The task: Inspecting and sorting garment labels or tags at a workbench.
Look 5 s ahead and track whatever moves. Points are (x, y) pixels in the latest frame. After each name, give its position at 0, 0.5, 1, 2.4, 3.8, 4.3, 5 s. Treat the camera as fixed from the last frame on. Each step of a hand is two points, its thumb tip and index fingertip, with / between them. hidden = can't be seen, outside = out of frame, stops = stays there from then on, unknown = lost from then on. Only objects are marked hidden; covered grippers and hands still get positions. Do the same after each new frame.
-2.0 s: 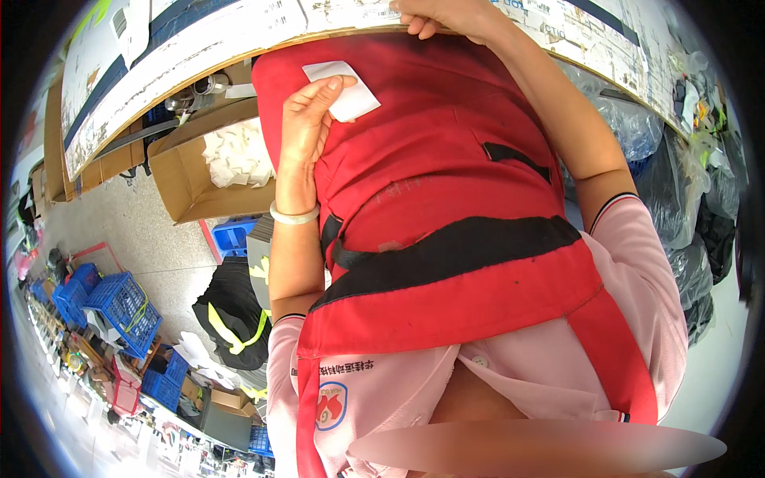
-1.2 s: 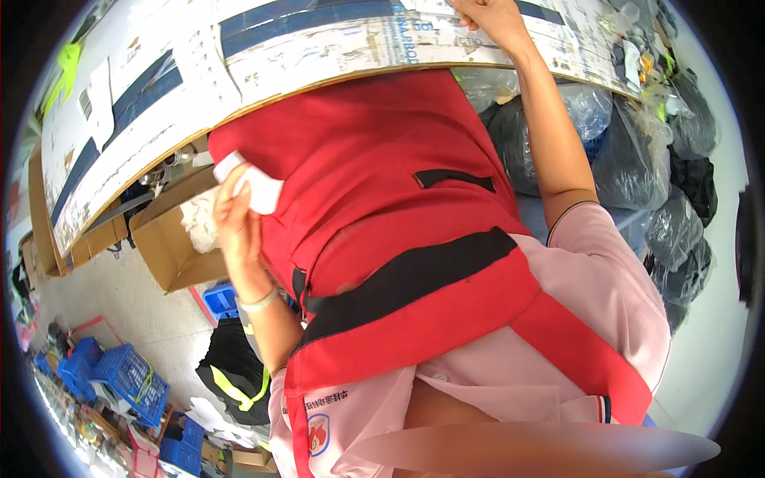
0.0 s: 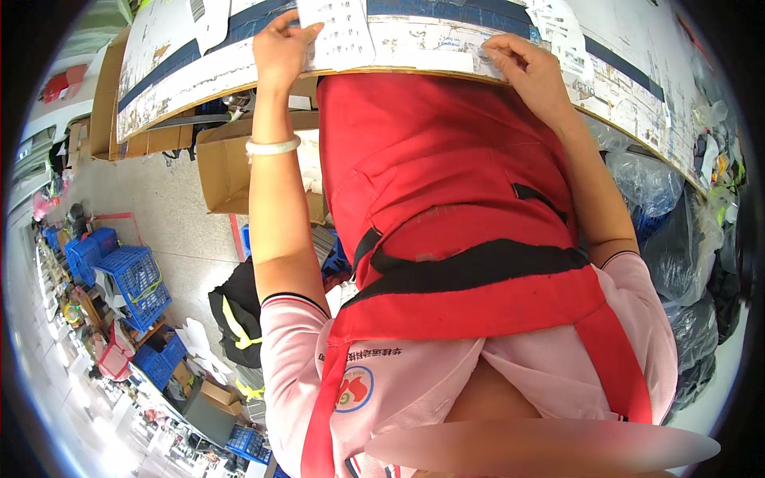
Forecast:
strip of barcode labels: hidden (316, 36) (320, 36) (413, 152) (417, 140) stops
large sheet of barcode labels: (338, 30) (338, 34) (341, 35) (345, 54) stops
single barcode label: hidden hidden hidden (415, 122) (420, 113) (445, 56) (438, 58)
left hand: (318, 27)/(303, 19) (292, 30)/(295, 28) (300, 27)/(302, 26) (417, 122)/(420, 119) (417, 119)/(418, 110) (412, 116)/(416, 110) (408, 113)/(414, 108)
right hand: (492, 55)/(488, 48) (446, 66)/(442, 61) (437, 74)/(432, 69) (439, 116)/(434, 122) (441, 104)/(435, 108) (463, 53)/(468, 57) (459, 48)/(462, 59)

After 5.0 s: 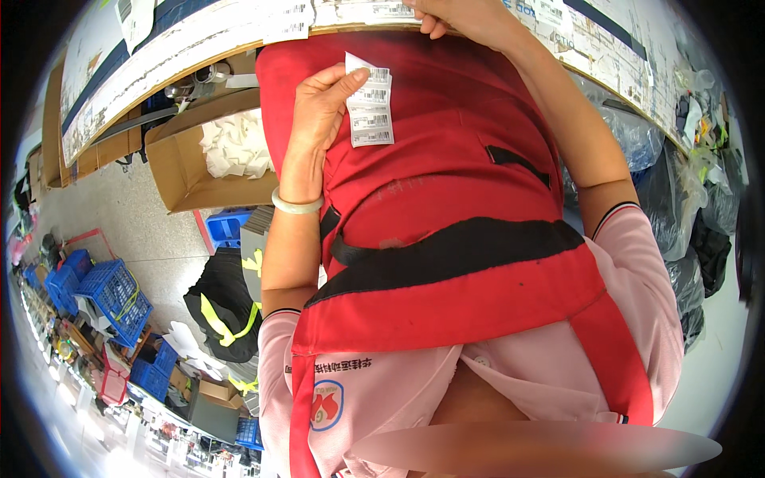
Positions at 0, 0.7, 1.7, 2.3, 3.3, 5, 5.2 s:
strip of barcode labels: (371, 103) (370, 104) (367, 107) (369, 103) (369, 104) (360, 116) (359, 116)
single barcode label: (392, 11) (392, 11) (539, 10) hidden hidden hidden hidden
single barcode label: hidden hidden hidden hidden (374, 73) (457, 19) (453, 19)
left hand: (360, 76)/(367, 69) (360, 75)/(366, 70) (353, 76)/(359, 69) (359, 69)/(364, 67) (363, 71)/(367, 67) (334, 60)/(348, 61) unknown
right hand: outside/(422, 10) outside/(421, 11) (549, 5)/(552, 14) (423, 39)/(416, 34) (391, 67)/(390, 67) (442, 34)/outside (437, 33)/outside

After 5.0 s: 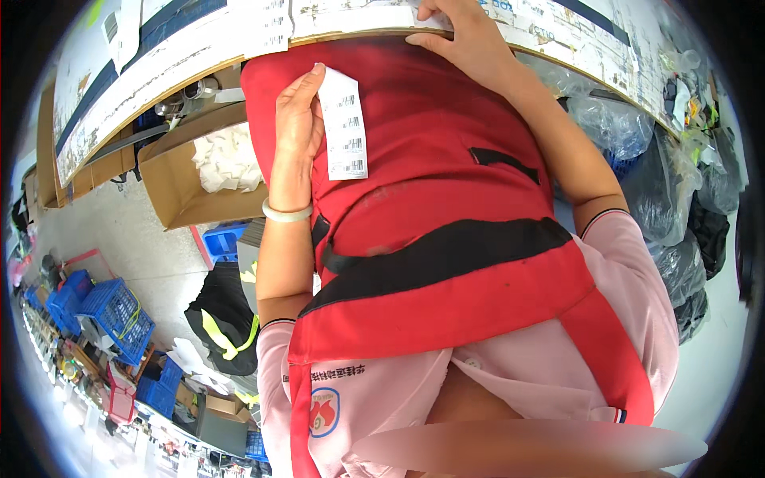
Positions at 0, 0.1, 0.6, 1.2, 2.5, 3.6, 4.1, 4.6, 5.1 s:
strip of barcode labels: (344, 124) (344, 124) (344, 125) (344, 125) hidden (340, 126) (348, 121) (345, 129) (362, 130)
small white paper slip: (388, 17) (388, 17) (388, 17) (366, 20) hidden (374, 24) stops
single barcode label: (433, 20) (429, 21) (426, 19) hidden (367, 15) (412, 12) (520, 4) hidden hidden
right hand: (419, 36)/outside (414, 37)/outside (412, 37)/outside (367, 32)/outside (389, 4)/(391, 13) (436, 1)/(435, 9) (528, 17)/(549, 9) (350, 115)/(360, 119) (365, 85)/(365, 82)

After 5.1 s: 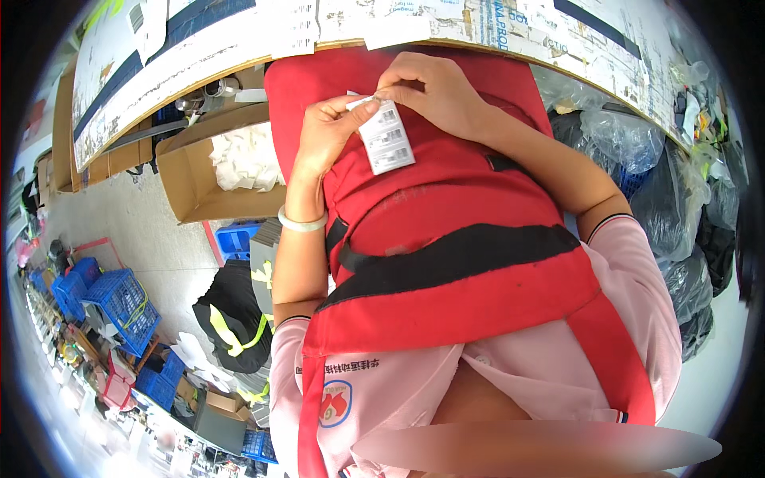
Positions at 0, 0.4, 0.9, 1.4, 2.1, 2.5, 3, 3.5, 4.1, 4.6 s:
small white paper slip: (397, 32) (397, 34) (397, 31) (405, 28) (359, 31) (400, 27) (406, 28) (399, 27) stops
left hand: (374, 105)/(379, 105) (324, 80)/(366, 94) (336, 82)/(364, 93) (339, 85)/(363, 93) stops
right hand: (387, 90)/(387, 88) (407, 49)/outside (402, 42)/outside (412, 40)/outside (368, 53)/(336, 8) (398, 47)/outside (432, 42)/outside (425, 18)/outside (412, 13)/(416, 22) (411, 15)/(414, 23)

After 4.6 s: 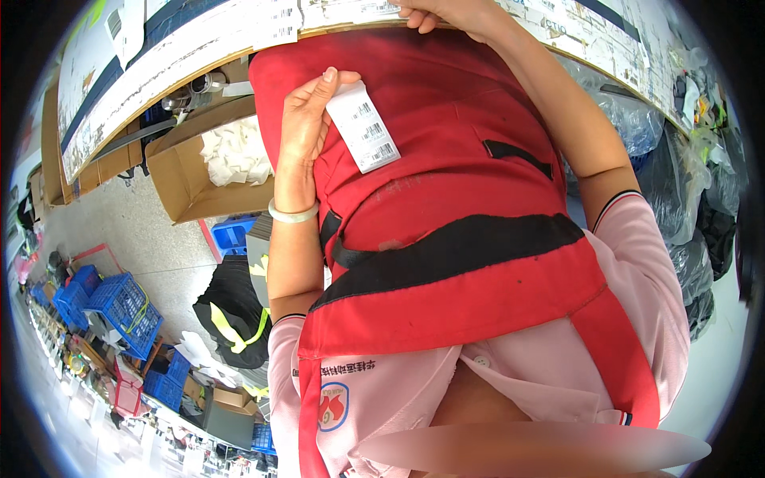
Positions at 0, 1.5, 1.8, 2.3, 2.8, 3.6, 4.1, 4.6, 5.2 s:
strip of barcode labels: (362, 127) (358, 117) (358, 114) (355, 114) (358, 113) (363, 104) (360, 116) stops
small white paper slip: (387, 9) (387, 9) (431, 77) (466, 10) (475, 0) hidden hidden hidden hidden
single barcode label: hidden hidden hidden hidden hidden (349, 89) (480, 0) outside outside
left hand: (329, 70)/(354, 76) (341, 95)/(345, 75) (337, 91)/(347, 76) (333, 90)/(344, 74) (332, 89)/(343, 74) (357, 95)/(362, 87) (320, 73)/(357, 87) (332, 77)/(355, 86) (333, 77)/(354, 85)
right hand: outside/(403, 4) (513, 6)/(520, 8) (442, 83)/(442, 69) (491, 22)/(489, 18) (505, 15)/(499, 5) (375, 81)/(375, 87) outside outside outside/(484, 2)

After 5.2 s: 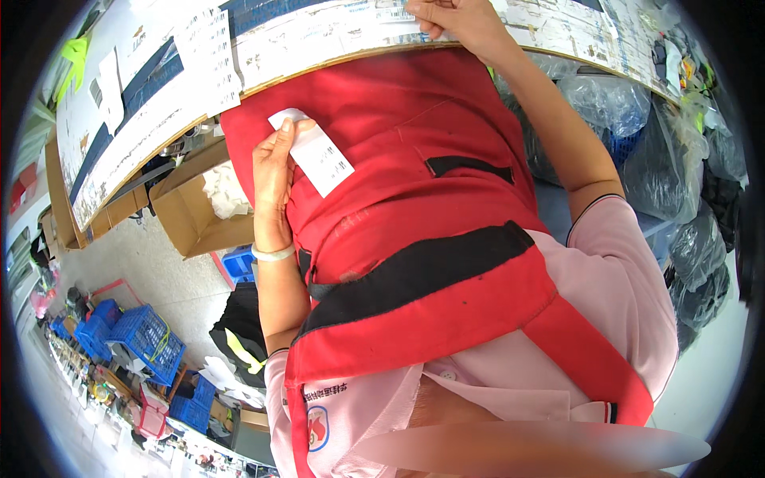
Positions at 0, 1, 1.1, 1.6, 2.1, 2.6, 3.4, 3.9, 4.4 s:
strip of barcode labels: (316, 152) (318, 152) (318, 152) (316, 150) (317, 150) (320, 166) (308, 166) (304, 149) (296, 143)
single barcode label: (392, 14) (379, 18) (381, 19) (379, 18) (383, 16) (325, 126) (476, 1) hidden hidden
right hand: (416, 6)/(414, 14) (404, 15)/(405, 22) (405, 15)/(407, 22) (404, 15)/(402, 21) (406, 12)/(407, 20) (336, 119)/(334, 119) outside (341, 155)/(347, 156) (318, 126)/(317, 122)

